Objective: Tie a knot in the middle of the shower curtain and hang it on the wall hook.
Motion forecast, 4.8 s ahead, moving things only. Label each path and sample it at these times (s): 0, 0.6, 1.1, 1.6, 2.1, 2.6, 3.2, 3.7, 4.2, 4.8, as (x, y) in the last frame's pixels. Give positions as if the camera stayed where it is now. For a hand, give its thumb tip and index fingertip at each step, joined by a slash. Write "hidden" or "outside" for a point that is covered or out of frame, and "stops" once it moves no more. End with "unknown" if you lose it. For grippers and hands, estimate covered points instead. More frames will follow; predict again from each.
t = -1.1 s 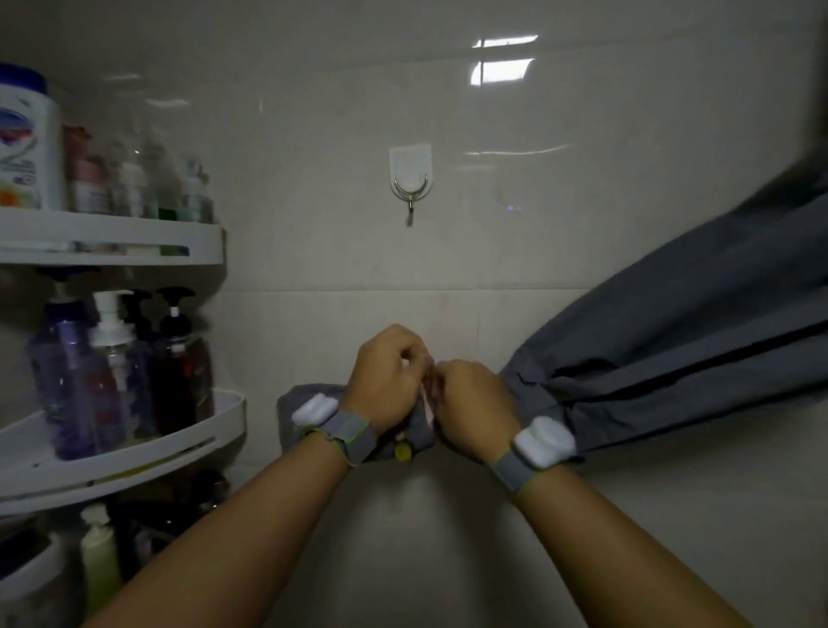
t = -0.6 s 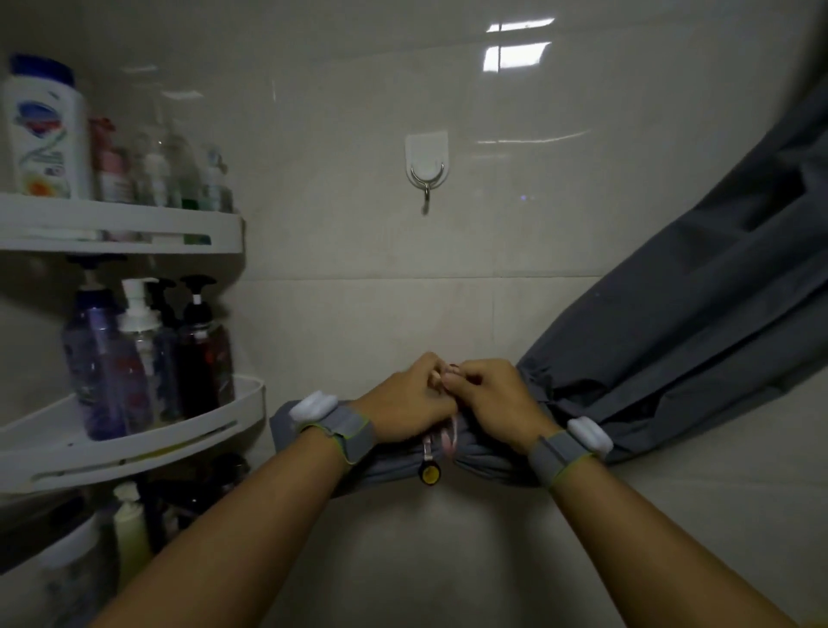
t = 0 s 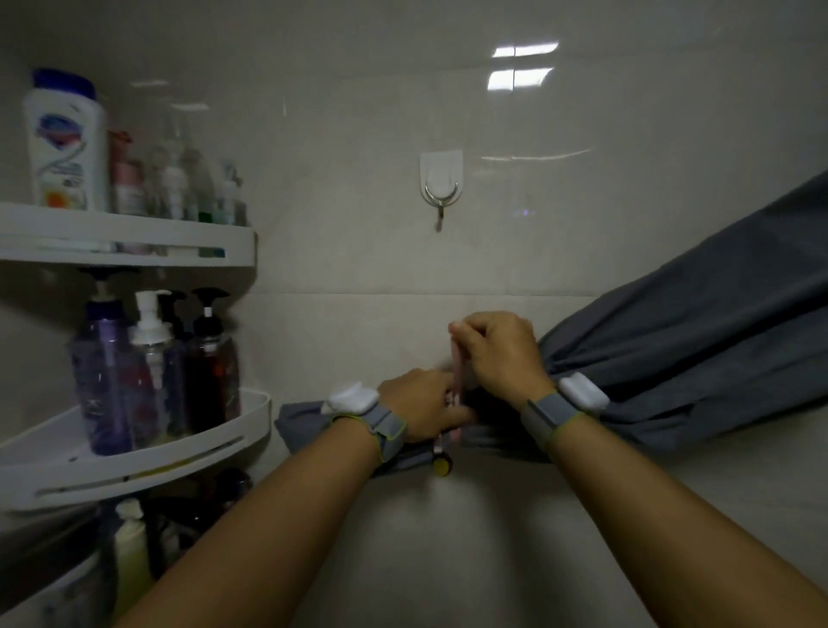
gray shower curtain: (686, 343) (688, 268) (668, 248) (750, 273) (697, 316) (778, 312) (782, 255) outside outside (712, 296)
pink strap with yellow charm: (454, 395) (439, 262) (440, 250) (445, 265) (449, 280) stops
left hand: (483, 410)/(461, 401) (416, 193)/(416, 208) (431, 213)/(430, 224) (463, 242)/(462, 225) (614, 348)/(591, 311) (748, 320)/(697, 274) outside/(810, 234) outside outside (703, 323)/(686, 269)
right hand: (451, 319)/(467, 348) (455, 202)/(457, 215) (435, 196)/(453, 200) (498, 249)/(518, 245) (686, 319)/(701, 306) outside outside outside outside (713, 261)/(773, 215)

